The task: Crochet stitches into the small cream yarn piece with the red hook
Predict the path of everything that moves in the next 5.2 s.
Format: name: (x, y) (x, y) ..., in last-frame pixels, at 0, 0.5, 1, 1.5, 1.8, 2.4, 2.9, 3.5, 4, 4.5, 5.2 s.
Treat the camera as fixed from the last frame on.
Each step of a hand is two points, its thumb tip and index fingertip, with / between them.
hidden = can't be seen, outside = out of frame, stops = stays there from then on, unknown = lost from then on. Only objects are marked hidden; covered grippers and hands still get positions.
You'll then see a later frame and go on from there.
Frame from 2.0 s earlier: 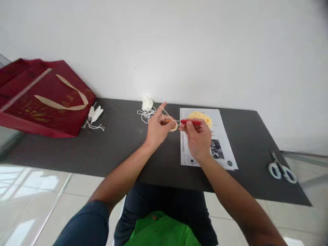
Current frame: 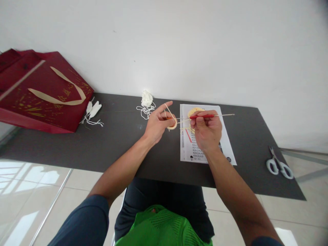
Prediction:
red-handled crochet hook: (202, 117) (200, 118) (199, 118) (198, 118) (196, 118) (189, 118) (195, 119) (198, 118) (201, 122) (200, 123) (196, 125)
left hand: (177, 121)/(173, 102) (173, 125)/(177, 106) (175, 126)/(177, 104) (172, 128)/(181, 114) (176, 127)/(181, 113) (177, 123)/(168, 98) (176, 123)/(173, 102) (176, 122)/(173, 103) (176, 121)/(173, 104) (175, 120)/(172, 104) (175, 117)/(166, 101)
right hand: (198, 116)/(200, 116) (195, 116)/(197, 117) (197, 116)/(199, 117) (196, 117)/(198, 118) (194, 117)/(196, 117) (189, 116)/(188, 117) (192, 117)/(195, 118) (197, 116)/(199, 117) (198, 118)/(201, 120) (195, 121)/(197, 121) (191, 123)/(193, 122)

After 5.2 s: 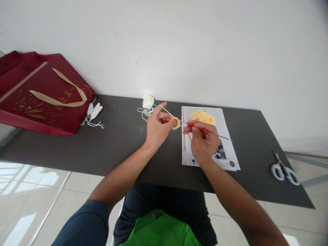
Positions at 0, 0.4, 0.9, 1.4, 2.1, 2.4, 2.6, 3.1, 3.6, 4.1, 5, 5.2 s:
red-handled crochet hook: (199, 128) (191, 135) (199, 123) (201, 129) (198, 120) (197, 121) (197, 121) (189, 135) (200, 120) (203, 123) (199, 121) (197, 120)
left hand: (177, 120)/(168, 103) (178, 117)/(169, 105) (181, 122)/(171, 104) (176, 123)/(170, 104) (180, 124)/(178, 108) (179, 120)/(174, 105) (180, 121)/(173, 101) (178, 117)/(171, 104) (179, 120)/(172, 103) (176, 122)/(174, 106) (173, 126)/(178, 116) (181, 124)/(180, 119)
right hand: (194, 127)/(196, 126) (183, 133)/(185, 129) (193, 123)/(195, 121) (195, 127)/(196, 126) (196, 118)/(197, 118) (195, 118)/(195, 119) (194, 120)/(195, 119) (181, 132)/(182, 127) (197, 119)/(199, 118) (198, 121)/(201, 121) (198, 120)/(200, 120) (196, 118)/(197, 120)

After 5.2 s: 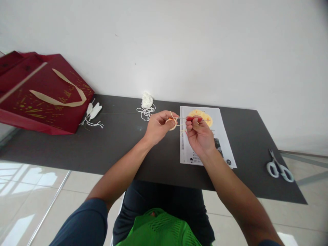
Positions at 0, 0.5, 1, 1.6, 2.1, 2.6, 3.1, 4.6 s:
red-handled crochet hook: (194, 119) (189, 121) (188, 122) (190, 123) (194, 123) (192, 129) (190, 128) (192, 125)
small cream crochet piece with orange marker: (172, 124) (175, 125) (176, 126) (178, 127) (182, 126) (178, 129) (177, 129) (179, 132)
left hand: (178, 123)/(177, 119) (178, 122)/(171, 103) (181, 124)/(175, 108) (183, 126)/(179, 111) (185, 127)/(179, 111) (182, 123)/(175, 110) (181, 124)/(177, 112) (176, 126)/(179, 118)
right hand: (193, 117)/(195, 119) (186, 120)/(189, 120) (180, 124)/(188, 122) (182, 124)/(190, 123) (185, 122)/(192, 122) (182, 125)/(180, 123) (180, 124)/(181, 122) (179, 126)/(178, 127)

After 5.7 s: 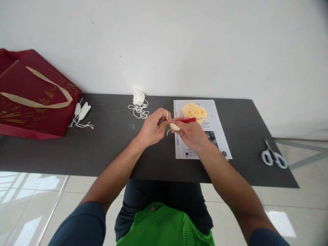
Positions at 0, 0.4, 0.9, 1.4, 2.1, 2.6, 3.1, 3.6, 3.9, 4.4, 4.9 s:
red-handled crochet hook: (186, 120) (184, 119) (182, 120) (169, 131) (179, 127) (180, 126) (182, 124) (181, 126) (181, 127) stops
small cream crochet piece with orange marker: (174, 126) (171, 126) (171, 124) (168, 123) (168, 121) (170, 121) (170, 122) (170, 123) (170, 123) (170, 124) (168, 126)
left hand: (169, 124)/(170, 122) (169, 120)/(165, 115) (170, 117)/(165, 115) (167, 117)/(164, 113) (168, 115)/(164, 114) (170, 117)/(169, 115) (169, 118)/(168, 117) (171, 121)/(170, 120) (172, 121)/(170, 120) (171, 120)/(163, 116) (172, 126)/(159, 121)

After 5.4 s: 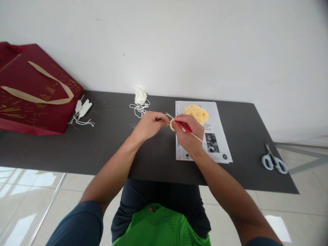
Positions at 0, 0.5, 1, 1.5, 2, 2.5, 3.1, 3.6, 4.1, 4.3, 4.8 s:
red-handled crochet hook: (183, 128) (184, 128) (185, 122) (187, 117) (192, 119) (192, 120) (184, 130) (181, 131) (184, 125) (190, 116) (193, 119)
small cream crochet piece with orange marker: (172, 125) (174, 123) (172, 122) (170, 122) (167, 121) (167, 122) (165, 118) (167, 118) (167, 118) (170, 121) (166, 123)
left hand: (166, 123)/(171, 124) (177, 127)/(178, 116) (175, 121)/(173, 109) (172, 118)/(168, 105) (167, 119)/(167, 106) (167, 119)/(167, 107) (163, 114)/(161, 107) (170, 113)/(163, 103) (168, 115)/(162, 100) (171, 118)/(166, 101) (166, 120)/(164, 100)
right hand: (175, 122)/(174, 121) (175, 122)/(175, 120) (177, 120)/(177, 116) (184, 114)/(182, 115) (184, 117)/(187, 118) (183, 119)/(186, 118) (174, 126)/(173, 123) (174, 126)/(172, 121) (175, 123)/(177, 119) (183, 116)/(187, 113) (183, 118)/(189, 117)

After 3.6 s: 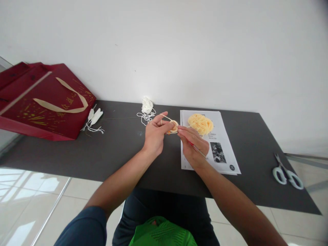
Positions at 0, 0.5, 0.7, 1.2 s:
red-handled crochet hook: (187, 141) (190, 135) (195, 126) (198, 129)
left hand: (176, 123)/(169, 113) (174, 124)/(169, 111) (177, 127)/(172, 111) (172, 129)/(171, 111)
right hand: (179, 136)/(178, 131) (181, 132)/(183, 129) (189, 126)/(192, 123) (189, 128)/(194, 127)

